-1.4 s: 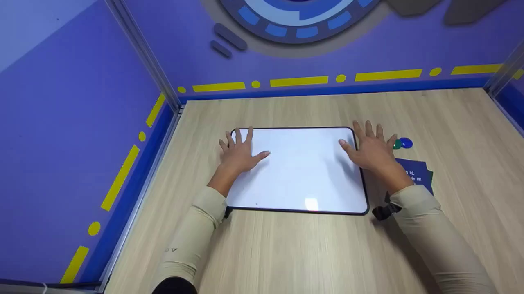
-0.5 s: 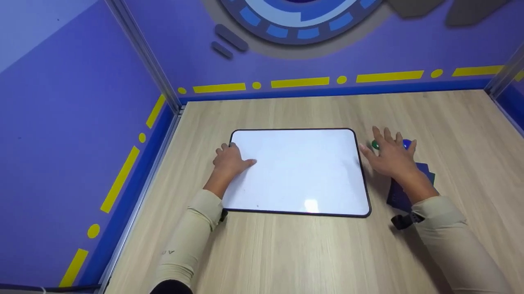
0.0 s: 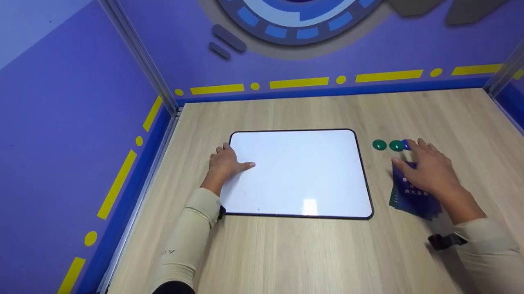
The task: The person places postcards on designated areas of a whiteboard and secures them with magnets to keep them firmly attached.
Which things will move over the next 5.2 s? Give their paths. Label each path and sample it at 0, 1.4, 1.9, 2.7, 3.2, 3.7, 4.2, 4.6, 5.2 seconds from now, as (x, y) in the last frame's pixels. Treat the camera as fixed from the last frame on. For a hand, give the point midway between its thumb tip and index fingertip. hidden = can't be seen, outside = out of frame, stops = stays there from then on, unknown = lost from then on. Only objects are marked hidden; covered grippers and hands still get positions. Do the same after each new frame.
dark blue postcard with white text: (413, 191) (410, 182) stops
right hand: (404, 152) (420, 174) (421, 173) (421, 174) (421, 174) (422, 172) stops

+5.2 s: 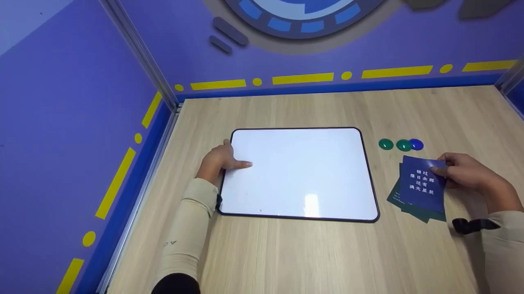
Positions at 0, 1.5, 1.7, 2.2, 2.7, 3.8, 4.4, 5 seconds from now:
dark blue postcard with white text: (423, 185) (389, 170) (377, 170) (355, 172) (345, 169) stops
right hand: (432, 170) (408, 157) (393, 156) (368, 160) (355, 158) stops

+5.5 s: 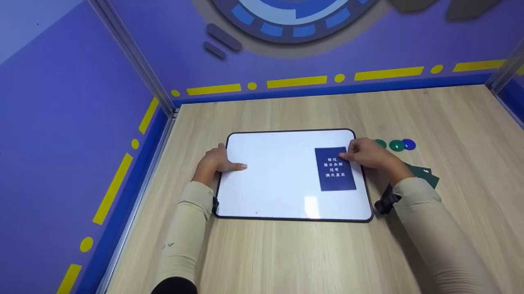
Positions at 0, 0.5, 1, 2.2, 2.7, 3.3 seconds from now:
right hand: (346, 158) (347, 158) (347, 158) (349, 156) (372, 154) (412, 150)

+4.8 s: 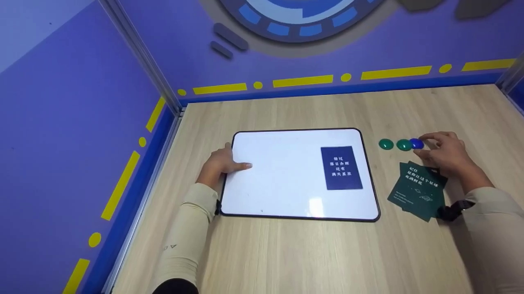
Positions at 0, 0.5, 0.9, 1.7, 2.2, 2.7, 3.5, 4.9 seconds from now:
round blue magnet: (417, 144) (417, 143) (420, 144) (420, 144) (420, 145) (425, 144) (422, 141) (357, 153)
right hand: (420, 147) (418, 146) (421, 147) (422, 147) (420, 148) (426, 146) (424, 144) (359, 155)

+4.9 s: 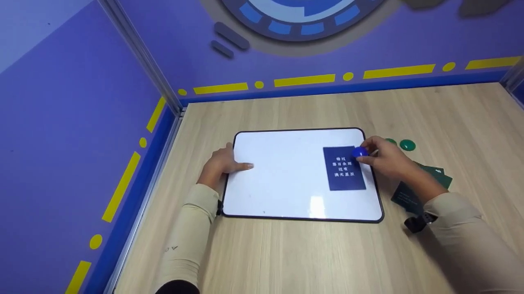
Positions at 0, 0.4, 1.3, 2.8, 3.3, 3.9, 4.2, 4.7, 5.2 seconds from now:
round blue magnet: (359, 153) (352, 153) (343, 153) (342, 152) stops
right hand: (362, 156) (355, 156) (346, 155) (344, 156) (347, 156) (348, 160) (348, 161) (348, 161) (373, 157)

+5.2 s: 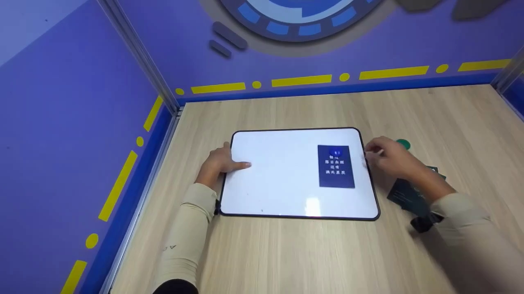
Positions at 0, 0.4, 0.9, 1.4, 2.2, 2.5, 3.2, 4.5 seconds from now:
dark green postcard with planet drawings: (407, 194) (407, 194) (412, 189) (410, 186) (408, 188) (407, 188) (408, 185) (366, 152)
right hand: (369, 156) (404, 166) (420, 177) (422, 179) (424, 177) (424, 178) (425, 175) (383, 139)

